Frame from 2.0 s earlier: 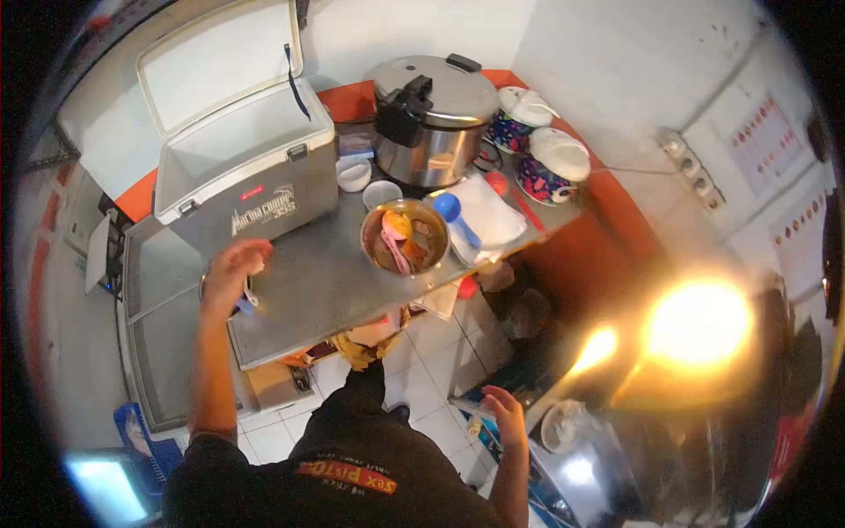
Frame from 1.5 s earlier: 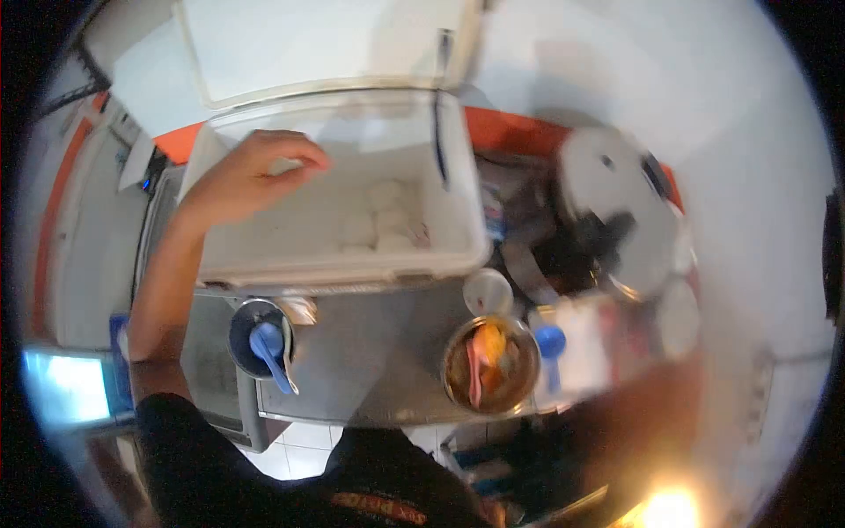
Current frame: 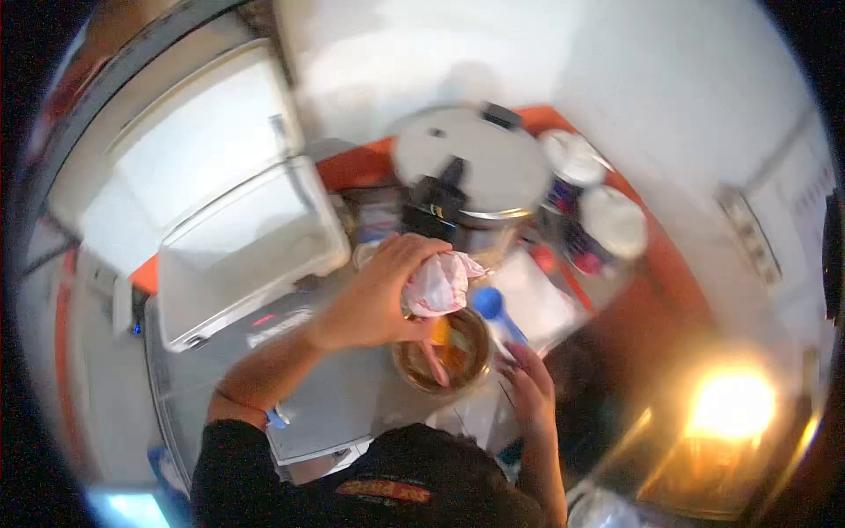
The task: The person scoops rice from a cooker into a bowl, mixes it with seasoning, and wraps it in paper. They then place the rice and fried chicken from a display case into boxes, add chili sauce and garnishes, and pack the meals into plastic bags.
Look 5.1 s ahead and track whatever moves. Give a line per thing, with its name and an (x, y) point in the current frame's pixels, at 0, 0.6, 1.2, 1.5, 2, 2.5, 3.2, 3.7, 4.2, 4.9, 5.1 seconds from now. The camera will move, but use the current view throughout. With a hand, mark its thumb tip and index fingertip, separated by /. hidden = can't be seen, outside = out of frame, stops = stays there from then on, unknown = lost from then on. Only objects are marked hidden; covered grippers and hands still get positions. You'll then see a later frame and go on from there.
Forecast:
paper-wrapped rice portion: (440, 282) (590, 517) hidden hidden hidden hidden hidden hidden hidden hidden hidden
blue plastic rice scoop: (492, 309) (492, 309) (492, 309) (492, 309) (492, 309) (492, 309) (520, 310) (464, 157) (468, 184) (474, 217) (464, 212)
gray rice cooker lid: (471, 161) (471, 161) (471, 161) (471, 161) (471, 161) (471, 161) (472, 167) (499, 93) (505, 94) (513, 96) (509, 102)
left hand: (434, 313)/(447, 244) (561, 483)/(577, 468) (565, 475)/(573, 460) (518, 480)/(527, 467) (407, 387)/(411, 384) (362, 385)/(367, 385) (450, 177)/(443, 148) (535, 25)/(523, 12) unknown
right hand: (520, 372)/(520, 346) (595, 510)/(599, 506) outside outside (512, 396)/(524, 383) (482, 357)/(484, 352) (530, 314)/(529, 308) (493, 158)/(479, 146) unknown

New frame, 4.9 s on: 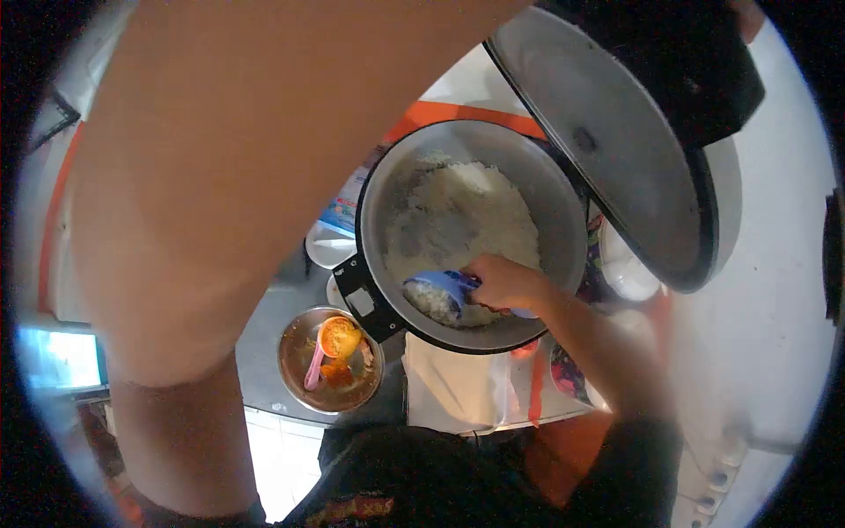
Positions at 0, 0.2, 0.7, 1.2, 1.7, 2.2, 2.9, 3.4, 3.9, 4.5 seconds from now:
blue plastic rice scoop: (442, 294) (438, 275) (477, 285) (360, 405) (276, 391) (208, 351) (245, 331) (258, 322) stops
gray rice cooker lid: (614, 145) (605, 150) (604, 174) (478, 223) (503, 233) stops
blue plastic rice scoop: (178, 333) (178, 333) (178, 333) (178, 333) (173, 334) (141, 357) (218, 381) (244, 332) (238, 353) (238, 346)
cream rice paddle: (181, 347) (181, 347) (181, 347) (181, 347) (177, 329) (144, 353) (226, 393) (247, 358) (247, 383) (244, 382)
left hand: (747, 17)/(740, 20) (740, 28)/(734, 36) (655, 116)/(635, 5) (296, 337)/(267, 308) (178, 346)/(161, 340) (148, 378)/(137, 367) (206, 411)/(202, 393) (230, 368)/(227, 348) (246, 408)/(254, 401) (294, 503)/(306, 507)
right hand: (477, 296)/(468, 288) (465, 294)/(460, 293) (466, 339)/(462, 342) (352, 438)/(356, 433) (253, 414)/(257, 411) (189, 371)/(193, 368) (232, 363)/(237, 341) (308, 444)/(321, 434) (323, 464)/(336, 460) (306, 521)/(317, 517)

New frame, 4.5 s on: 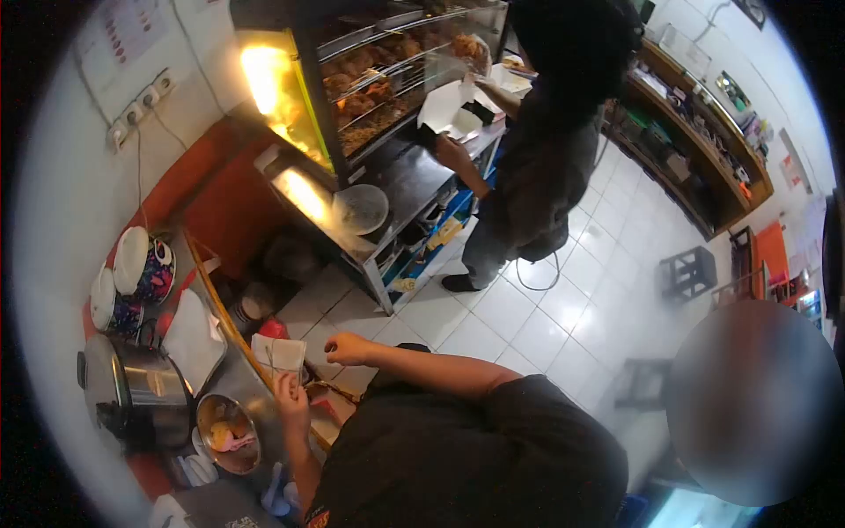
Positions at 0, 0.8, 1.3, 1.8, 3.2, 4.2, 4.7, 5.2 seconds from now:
left hand: (300, 387)/(296, 374) (452, 417)/(444, 418) (487, 407)/(472, 412) (495, 408)/(476, 405) (497, 420)/(471, 418) (441, 279)/(438, 277) (456, 266)/(454, 263) (457, 266)/(455, 261)
right hand: (329, 356)/(328, 348) (526, 299)/(517, 297) (542, 388)/(539, 388) (534, 385)/(534, 387) (507, 396)/(522, 388) (462, 174)/(475, 166) (460, 176)/(475, 165) (456, 182)/(471, 168)

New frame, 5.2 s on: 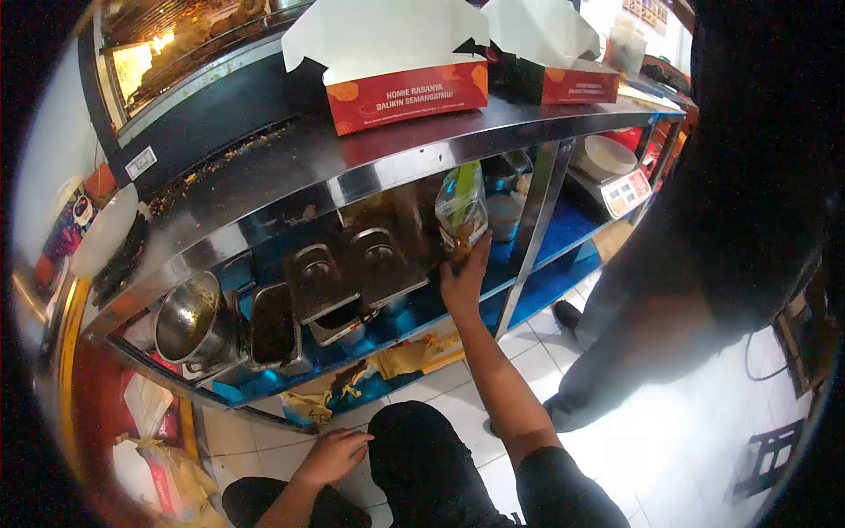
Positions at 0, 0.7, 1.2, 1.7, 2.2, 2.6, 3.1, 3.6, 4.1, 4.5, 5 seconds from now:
foil pouch with green spoon: (461, 211) (447, 221) (447, 221) (447, 221) (447, 221) (447, 221) (447, 221) (447, 221) (447, 221) hidden hidden
jar of green seasoning: hidden hidden hidden hidden hidden (497, 192) (487, 198) (482, 218) (499, 241) (363, 413) hidden
translucent round jar lid: hidden hidden hidden hidden hidden hidden hidden hidden (506, 236) (290, 366) hidden
left hand: (367, 447)/(370, 434) (364, 449)/(368, 435) (351, 456)/(356, 443) (349, 461)/(352, 451) (352, 463)/(355, 451) (351, 458)/(354, 445) (354, 453)/(356, 441) (352, 454)/(356, 440) (358, 445)/(363, 433) (321, 475)/(314, 404) unknown
right hand: (447, 259)/(490, 231) (480, 214)/(483, 191) (478, 186)/(482, 173) (470, 183)/(474, 168) (472, 169)/(472, 157) (477, 186)/(492, 156) (467, 204)/(480, 171) (462, 221)/(482, 189) (485, 240)/(526, 219) (338, 401)/(373, 355) unknown

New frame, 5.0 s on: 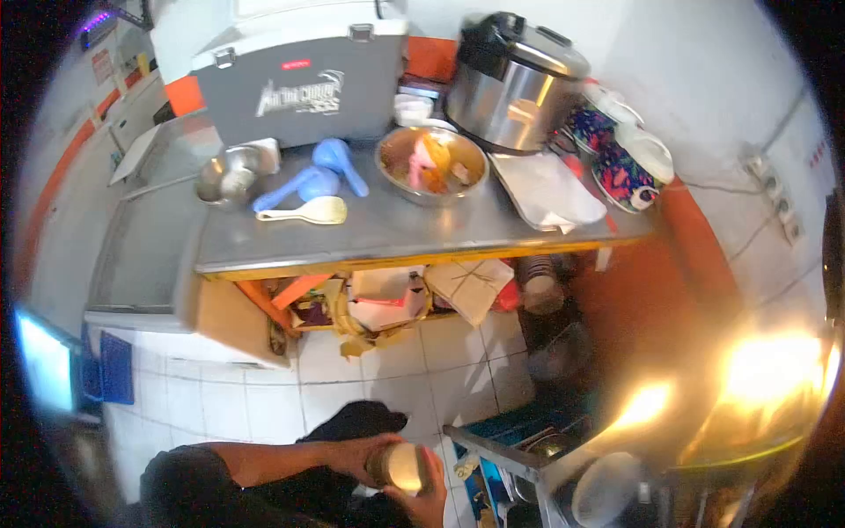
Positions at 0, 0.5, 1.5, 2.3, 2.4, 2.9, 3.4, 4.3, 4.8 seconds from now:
jar of green seasoning: (396, 467) (247, 251) (201, 140) (201, 143) (202, 143) (205, 145) (209, 147) (189, 139) (241, 105)
translucent round jar lid: (409, 469) (253, 142) (337, 105) (339, 107) (339, 105) (349, 115) (351, 107) (332, 105) (250, 92)
left hand: (381, 486)/(410, 441) (207, 258)/(287, 230) (197, 158)/(193, 126) (194, 160)/(195, 126) (194, 161)/(196, 127) (195, 164)/(199, 130) (199, 166)/(202, 131) (205, 141)/(179, 140) (240, 125)/(252, 99)
right hand: (385, 481)/(426, 446) (236, 167)/(266, 126) (318, 113)/(347, 101) (323, 113)/(348, 102) (324, 113)/(348, 100) (334, 125)/(357, 109) (333, 111)/(362, 104) (323, 106)/(340, 104) (237, 107)/(259, 79)

